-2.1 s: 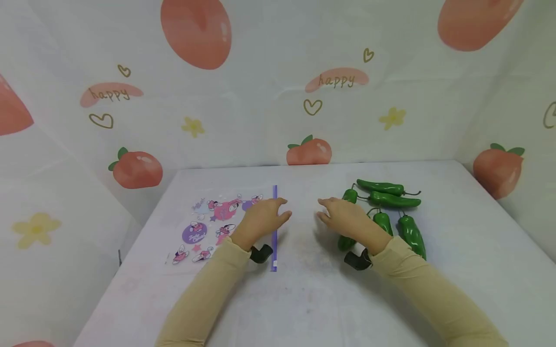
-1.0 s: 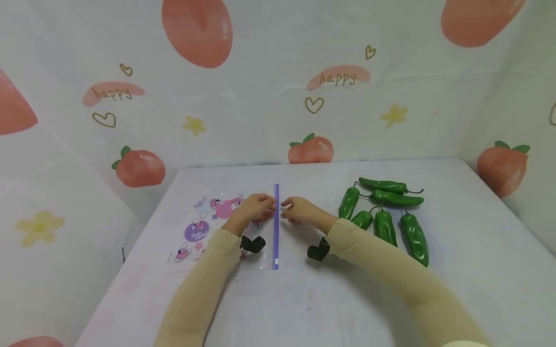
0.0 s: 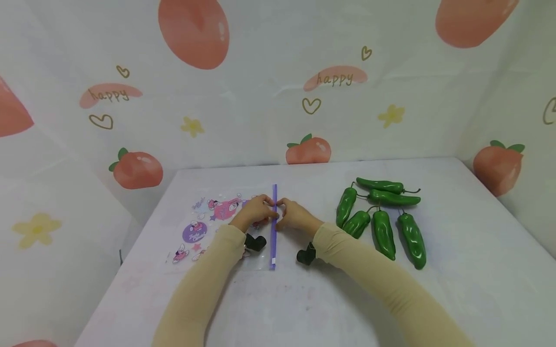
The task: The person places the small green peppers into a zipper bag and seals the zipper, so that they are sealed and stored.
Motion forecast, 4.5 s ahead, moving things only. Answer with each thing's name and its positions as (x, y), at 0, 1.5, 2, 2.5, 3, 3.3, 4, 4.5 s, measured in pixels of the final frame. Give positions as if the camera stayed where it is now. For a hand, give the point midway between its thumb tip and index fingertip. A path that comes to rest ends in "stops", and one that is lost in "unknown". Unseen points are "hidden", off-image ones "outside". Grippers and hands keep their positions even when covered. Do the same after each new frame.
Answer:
clear printed zipper bag with purple zip: (222, 227) (222, 224) (221, 225) (222, 225) (225, 225) (228, 223) (231, 220) (232, 220)
left hand: (273, 213) (270, 217) (268, 215) (267, 214) (256, 199) (251, 195) (243, 187) (244, 190)

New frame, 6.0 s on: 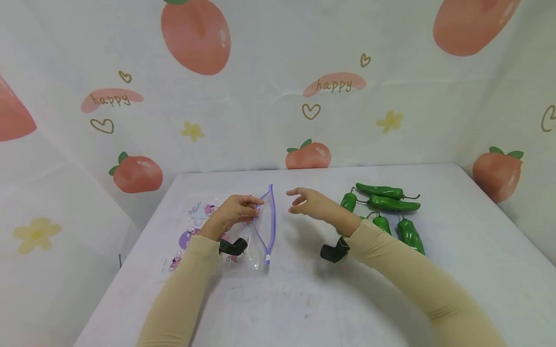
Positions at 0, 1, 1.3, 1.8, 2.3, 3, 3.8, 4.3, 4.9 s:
right hand: (285, 203) (367, 179) (374, 187) (390, 199) (402, 214) (406, 229) (412, 235) (412, 236) (415, 228)

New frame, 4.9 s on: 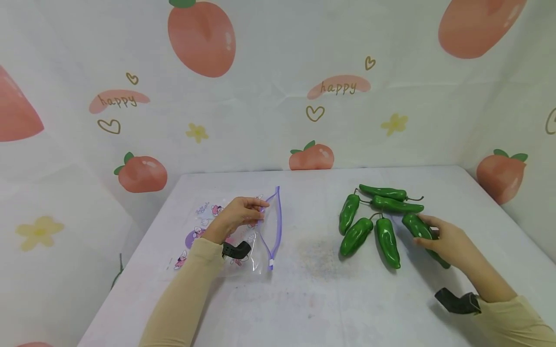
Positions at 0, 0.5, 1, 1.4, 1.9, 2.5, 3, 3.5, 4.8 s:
small green pepper: (425, 239) (415, 225) (388, 213) (369, 211) (343, 218) (323, 237) (315, 245) (308, 247) (300, 245)
right hand: (419, 230) (406, 216) (381, 205) (362, 205) (336, 214) (312, 234) (303, 244) (295, 247) (292, 250)

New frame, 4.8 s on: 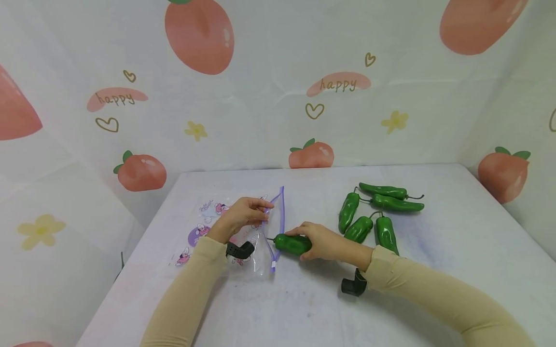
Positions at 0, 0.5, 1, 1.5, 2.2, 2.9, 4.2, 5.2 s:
small green pepper: (299, 245) (293, 244) (286, 243) (279, 235) (270, 232) (266, 232) stops
right hand: (291, 249) (291, 248) (289, 247) (287, 239) (282, 232) (276, 231) (280, 222) (337, 192)

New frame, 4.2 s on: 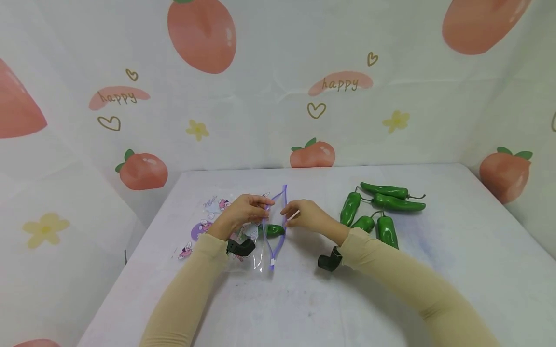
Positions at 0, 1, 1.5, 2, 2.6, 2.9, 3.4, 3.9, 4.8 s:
right hand: (282, 221) (338, 192) (360, 201) (375, 211) (382, 217) (384, 222) (384, 225) (382, 231) (381, 233)

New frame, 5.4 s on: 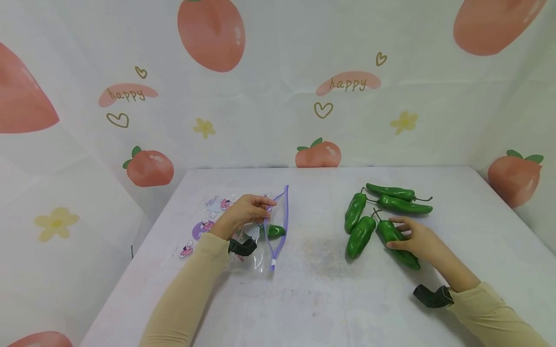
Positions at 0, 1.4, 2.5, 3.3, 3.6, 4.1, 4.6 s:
small green pepper: (397, 244) (400, 229) (374, 224) (343, 233) (333, 239) (321, 249) (314, 254)
right hand: (388, 234) (392, 218) (365, 212) (333, 225) (323, 232) (309, 244) (301, 249)

